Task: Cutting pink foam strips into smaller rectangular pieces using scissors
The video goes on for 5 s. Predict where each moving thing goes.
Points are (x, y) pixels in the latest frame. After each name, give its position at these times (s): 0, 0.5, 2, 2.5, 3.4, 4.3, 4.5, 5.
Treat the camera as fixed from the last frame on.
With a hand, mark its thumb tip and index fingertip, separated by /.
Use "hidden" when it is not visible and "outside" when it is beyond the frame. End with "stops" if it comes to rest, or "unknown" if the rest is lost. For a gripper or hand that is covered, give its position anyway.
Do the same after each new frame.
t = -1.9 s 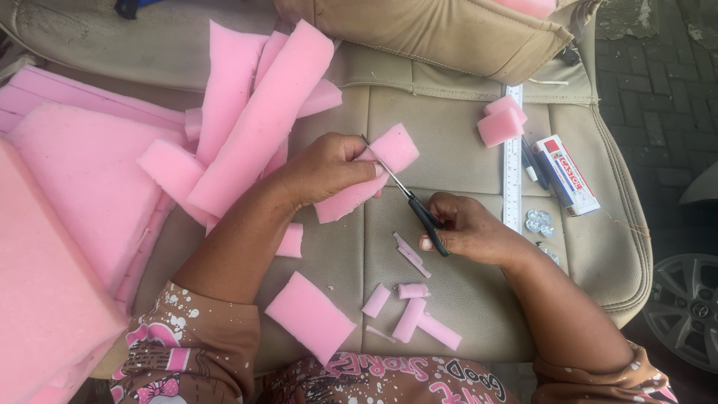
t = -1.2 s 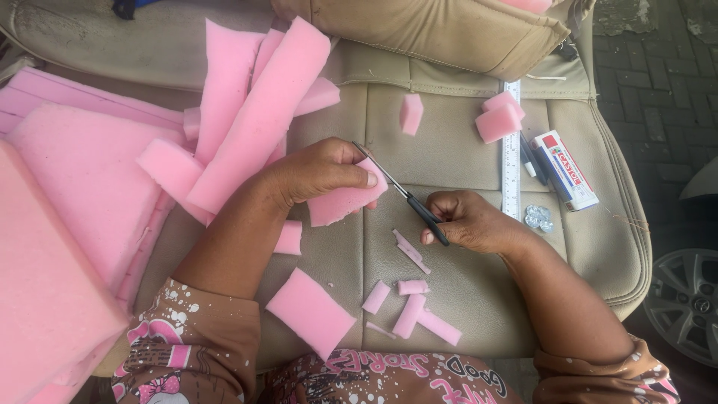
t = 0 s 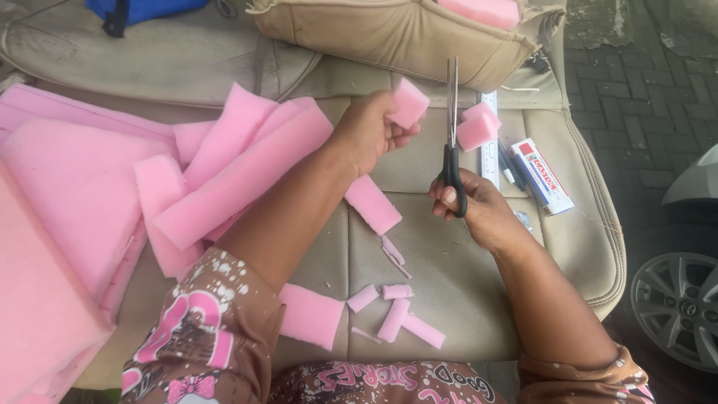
black-handled scissors: (452, 148) (410, 177) (415, 171) (407, 178) (398, 183) (422, 162) (422, 166) (405, 182)
short pink foam strip: (371, 203) (371, 203) (371, 203) (371, 203) (371, 203) (371, 203) (371, 203) (377, 222)
small pink foam block: (407, 103) (358, 138) (363, 145) (358, 133) (360, 138) (367, 151) (437, 139) (491, 190)
wide pink foam rectangle: (309, 315) (309, 315) (309, 315) (309, 315) (309, 315) (309, 315) (309, 315) (285, 327)
left hand: (399, 107)/(410, 109) (371, 144)/(366, 122) (375, 154)/(369, 125) (356, 132)/(349, 118) (363, 137)/(362, 118) (368, 152)/(368, 131) (417, 134)/(401, 103) (363, 228)/(374, 209)
right hand: (440, 190)/(436, 196) (407, 219)/(419, 211) (403, 212)/(419, 215) (401, 219)/(413, 214) (391, 227)/(412, 221) (413, 200)/(424, 206) (408, 211)/(424, 211) (397, 218)/(414, 217)

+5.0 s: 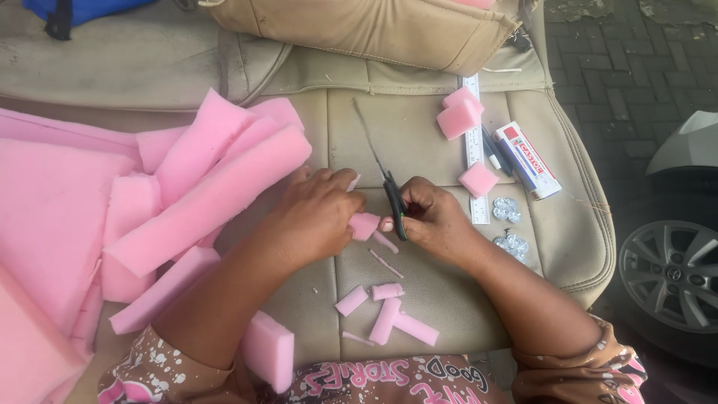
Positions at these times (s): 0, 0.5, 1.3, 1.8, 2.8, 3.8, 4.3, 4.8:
black-handled scissors: (388, 180) (397, 179) (390, 190) (387, 191) (380, 193) (425, 146) (411, 157) (401, 167)
short pink foam strip: (361, 224) (319, 158) (327, 140) (328, 142) (320, 177) (411, 254) stops
small pink foam block: hidden hidden hidden hidden (363, 127) (385, 126) (378, 131) (357, 122)
wide pink foam rectangle: (268, 350) (255, 329) stops
left hand: (349, 230)/(359, 210) (332, 151)/(331, 117) (336, 148)/(322, 126) (337, 147)/(319, 128) (348, 172)/(333, 150) (383, 131)/(387, 116) (380, 147)/(381, 111) (365, 122)/(361, 101)
right hand: (383, 218)/(400, 215) (396, 223)/(411, 212) (396, 234)/(409, 219) (392, 236)/(409, 229) (384, 236)/(400, 237) (410, 191)/(416, 197) (402, 199)/(410, 200) (396, 212)/(413, 202)

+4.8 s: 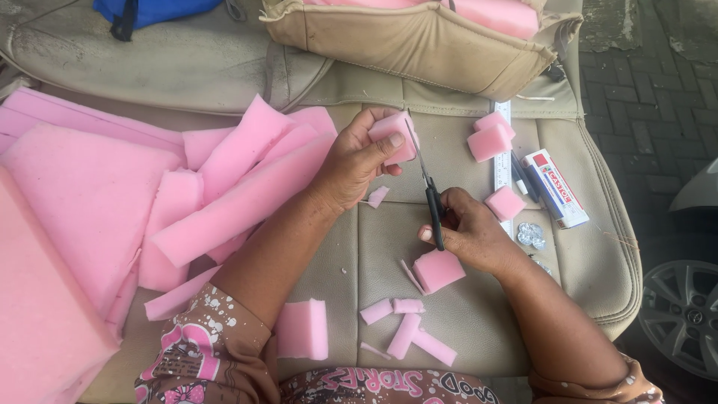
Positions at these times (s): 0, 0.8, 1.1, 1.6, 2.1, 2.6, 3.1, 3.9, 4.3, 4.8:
black-handled scissors: (429, 183) (427, 183) (427, 183) (467, 164) (424, 205) (468, 161) (475, 156) (427, 191) (421, 203) (412, 208)
short pink foam strip: (439, 270) (439, 270) (439, 270) (439, 270) (439, 270) (439, 270) (439, 270) (366, 159) (363, 166) (360, 169)
small pink foam block: (394, 138) (396, 151) (398, 157) (415, 156) (495, 180) stops
thin pink foam scrap: (378, 196) (378, 196) (378, 196) (378, 196) (387, 214) (398, 234) (411, 258) (401, 263) stops
left hand: (400, 139)/(397, 118) (405, 149)/(406, 135) (407, 156)/(410, 141) (412, 160)/(414, 138) (427, 172)/(428, 176) (422, 228)/(438, 211) (425, 227)/(432, 230) (380, 169)/(370, 145) (385, 167)/(376, 154) (383, 177)/(375, 167)
right hand: (422, 227)/(437, 218) (417, 226)/(437, 225) (416, 228)/(435, 225) (442, 212)/(452, 213) (418, 247)/(440, 238) (451, 208)/(457, 211) (454, 202)/(460, 205) (424, 239)/(431, 228) (426, 250)/(435, 233) (416, 249)/(431, 245)

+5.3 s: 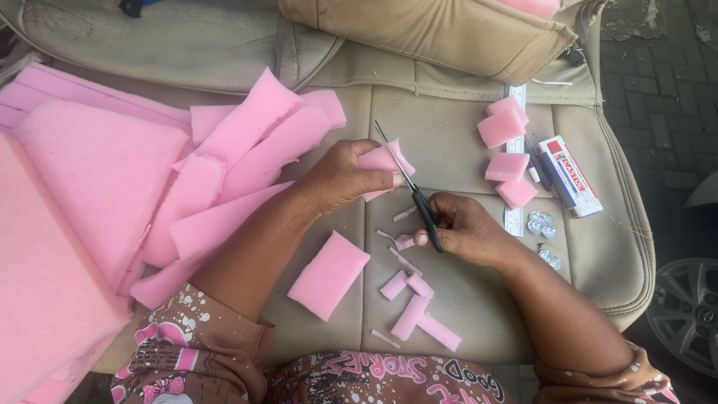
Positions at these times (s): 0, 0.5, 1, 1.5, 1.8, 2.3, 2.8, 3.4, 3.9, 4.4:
black-handled scissors: (416, 192) (430, 177) (429, 176) (428, 177) (421, 182) (419, 187) (416, 186) (416, 182) (430, 179) (429, 181)
short pink foam strip: (383, 167) (385, 163) (382, 147) (367, 129) (366, 132) (372, 133) (370, 134) (379, 149) (372, 151) (372, 133)
left hand: (399, 185)/(394, 169) (381, 162)/(391, 149) (393, 163)/(382, 131) (379, 133)/(359, 107) (377, 134)/(357, 109) (385, 137)/(368, 113) (386, 141)/(372, 114) (394, 157)/(384, 127) (379, 158)/(377, 116) (381, 138)/(360, 99)
right hand: (416, 235)/(431, 231) (424, 224)/(433, 224) (425, 221)/(429, 221) (419, 222)/(425, 217) (416, 228)/(431, 214) (417, 235)/(430, 221) (411, 229)/(433, 225) (408, 225)/(427, 229) (426, 228)/(431, 227) (425, 226)/(431, 225)

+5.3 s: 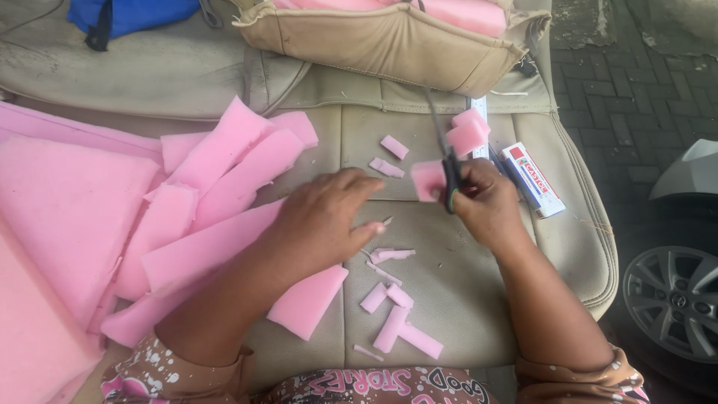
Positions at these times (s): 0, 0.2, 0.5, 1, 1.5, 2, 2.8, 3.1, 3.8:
black-handled scissors: (448, 156) (482, 126) (483, 138) (400, 205) (395, 220) (396, 222) (400, 218) (396, 223) (389, 239)
long pink foam strip: (222, 241) (219, 238) (220, 236) (313, 172) (295, 193) (303, 196) (302, 223) (297, 237) (292, 247)
small pink foam block: (466, 138) (460, 153) (421, 151) stops
small pink foam block: (472, 119) (466, 123) (469, 127) (464, 130) stops
left hand: (375, 226)/(383, 181) (317, 218)/(306, 192) (316, 195)/(315, 195) (309, 182)/(316, 144) (306, 169)/(304, 141) (310, 166)/(320, 109) (331, 182)/(357, 127) (336, 194)/(356, 141) (341, 215)/(359, 163)
right hand: (431, 189)/(446, 188) (484, 168)/(496, 161) (454, 174)/(473, 171) (401, 244)/(417, 234) (401, 268)/(410, 252) (411, 269)/(417, 252) (405, 259)/(419, 256) (400, 267)/(411, 260) (393, 284)/(407, 275)

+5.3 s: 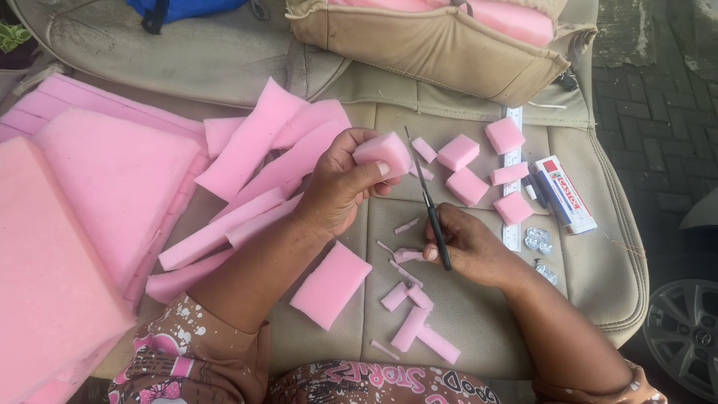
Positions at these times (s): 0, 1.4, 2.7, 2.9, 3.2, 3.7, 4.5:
black-handled scissors: (431, 206) (418, 206) (423, 202) (444, 192) (437, 198) (419, 206) (417, 205)
small pink foam block: (383, 156) (378, 165) (390, 180) (399, 177) (391, 163) (379, 160) (383, 173)
left hand: (388, 168)/(381, 139) (393, 179)/(387, 155) (396, 194)/(397, 170) (405, 191)/(395, 163) (391, 165)/(385, 139) (387, 162)/(381, 142) (401, 174)/(395, 159)
right hand: (423, 249)/(428, 238) (410, 247)/(433, 244) (409, 238)/(430, 247) (431, 234)/(435, 239) (425, 239)/(427, 236) (412, 245)/(427, 240) (407, 248)/(432, 244)

